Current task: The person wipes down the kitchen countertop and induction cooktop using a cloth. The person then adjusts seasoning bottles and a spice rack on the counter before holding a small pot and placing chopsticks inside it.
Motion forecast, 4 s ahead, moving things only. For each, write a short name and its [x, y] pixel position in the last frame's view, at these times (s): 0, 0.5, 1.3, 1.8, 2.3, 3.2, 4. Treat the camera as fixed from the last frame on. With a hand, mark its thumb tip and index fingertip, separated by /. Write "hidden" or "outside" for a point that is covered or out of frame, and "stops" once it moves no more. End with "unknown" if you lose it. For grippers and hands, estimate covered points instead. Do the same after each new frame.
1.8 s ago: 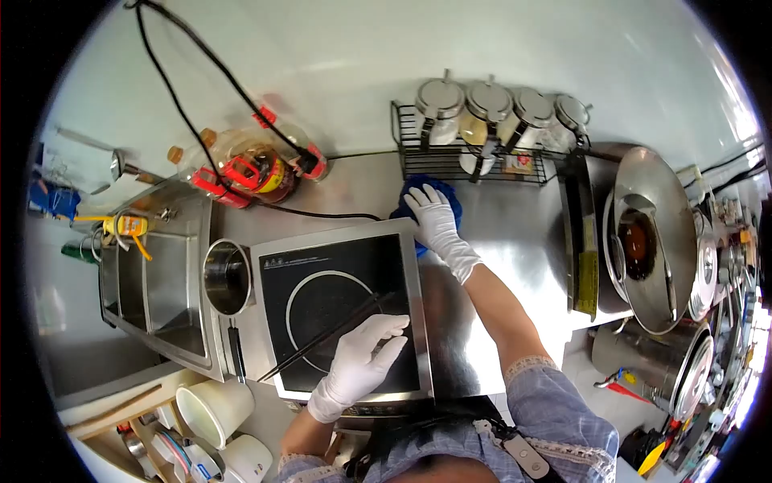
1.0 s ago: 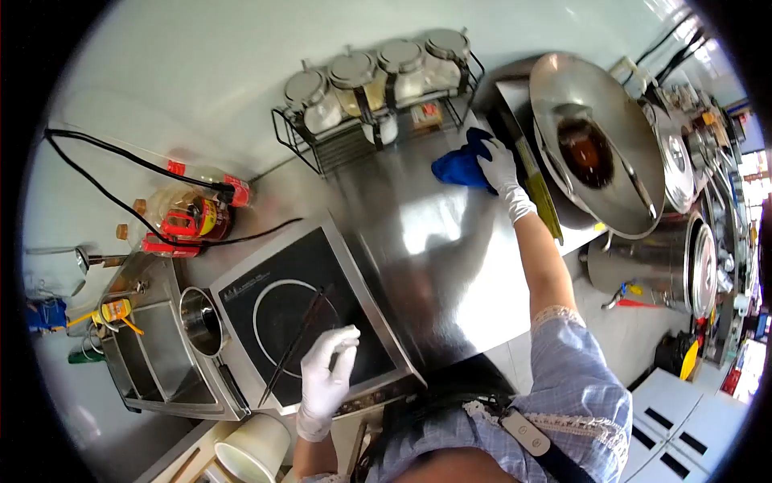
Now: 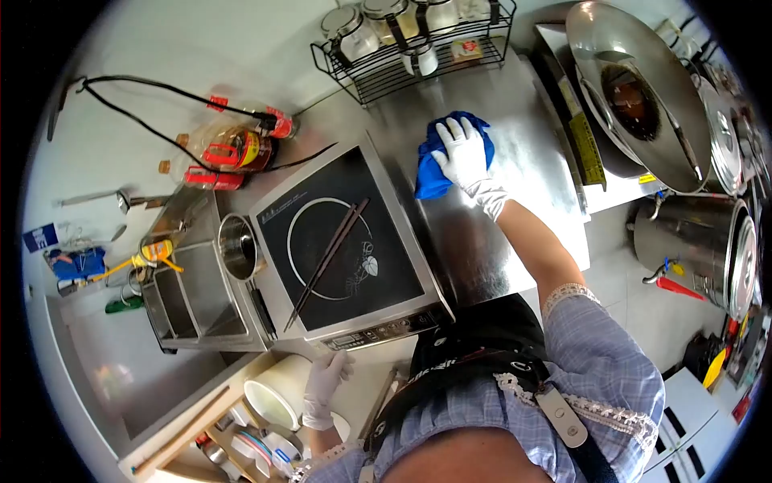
blue cleaning cloth: [451, 153] [468, 263] [508, 231] [467, 293] [328, 320] [484, 258] [436, 225]
steel induction cooktop with black glass top: [345, 245] [345, 245] [345, 245] [345, 245] [345, 245] [345, 245] [326, 220]
left hand: [343, 353]/[353, 362] [337, 351]/[351, 343] [343, 317]/[342, 310] [315, 323]/[332, 315] [311, 365]/[322, 357] [295, 308]/[306, 302] [310, 308]/[313, 303]
right hand: [437, 153]/[439, 126] [465, 288]/[446, 272] [522, 238]/[516, 209] [471, 311]/[450, 292] [329, 338]/[310, 326] [490, 261]/[500, 241] [430, 212]/[430, 197]

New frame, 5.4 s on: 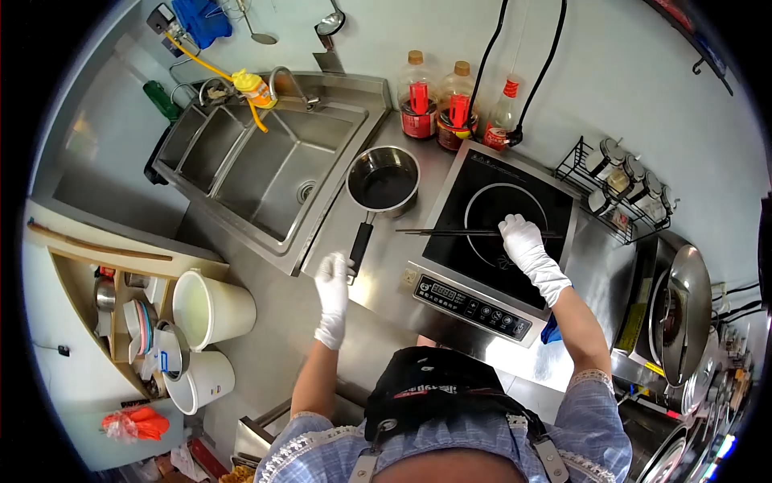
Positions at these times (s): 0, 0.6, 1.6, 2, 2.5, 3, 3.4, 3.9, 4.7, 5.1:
pair of long dark chopsticks: [480, 233] [417, 246] [427, 218] [455, 193] [437, 160] [335, 138] [302, 116] [303, 141] [315, 132] [305, 129]
small steel saucepan with black handle: [382, 181] [382, 181] [382, 181] [389, 182] [366, 178] [307, 189] [285, 195] stops
left hand: [341, 256]/[348, 255] [444, 261]/[454, 253] [391, 203]/[405, 207] [363, 236]/[368, 244] [339, 238]/[337, 245] [279, 250]/[281, 255] [262, 255]/[263, 262] stops
right hand: [508, 234]/[507, 231] [474, 293]/[477, 283] [417, 216]/[414, 208] [460, 174]/[447, 173] [407, 142]/[401, 138] [289, 135]/[288, 133] [252, 125]/[251, 125] [254, 143]/[254, 144] [269, 129]/[268, 133] [269, 115]/[268, 119]

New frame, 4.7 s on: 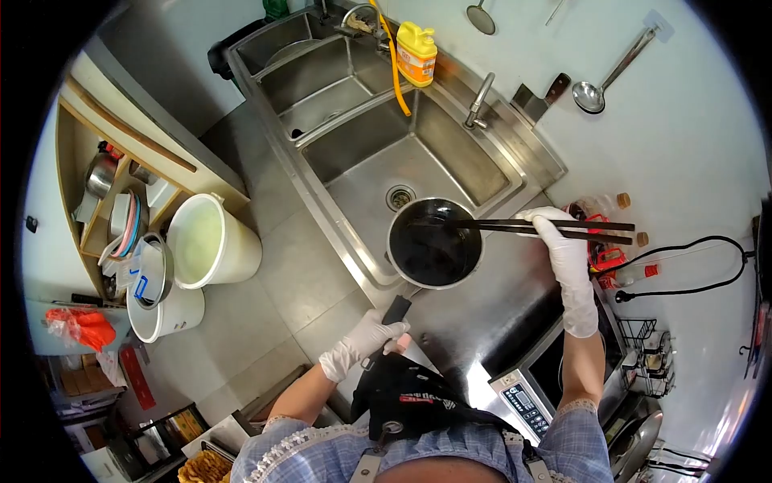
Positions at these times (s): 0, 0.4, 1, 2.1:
pair of long dark chopsticks: [538, 227] [525, 209] [545, 211] [591, 288]
small steel saucepan with black handle: [435, 243] [437, 245] [432, 242] [451, 242]
right hand: [537, 220]/[528, 217] [545, 199]/[535, 198] [555, 199]/[545, 200] [628, 308]/[624, 299]

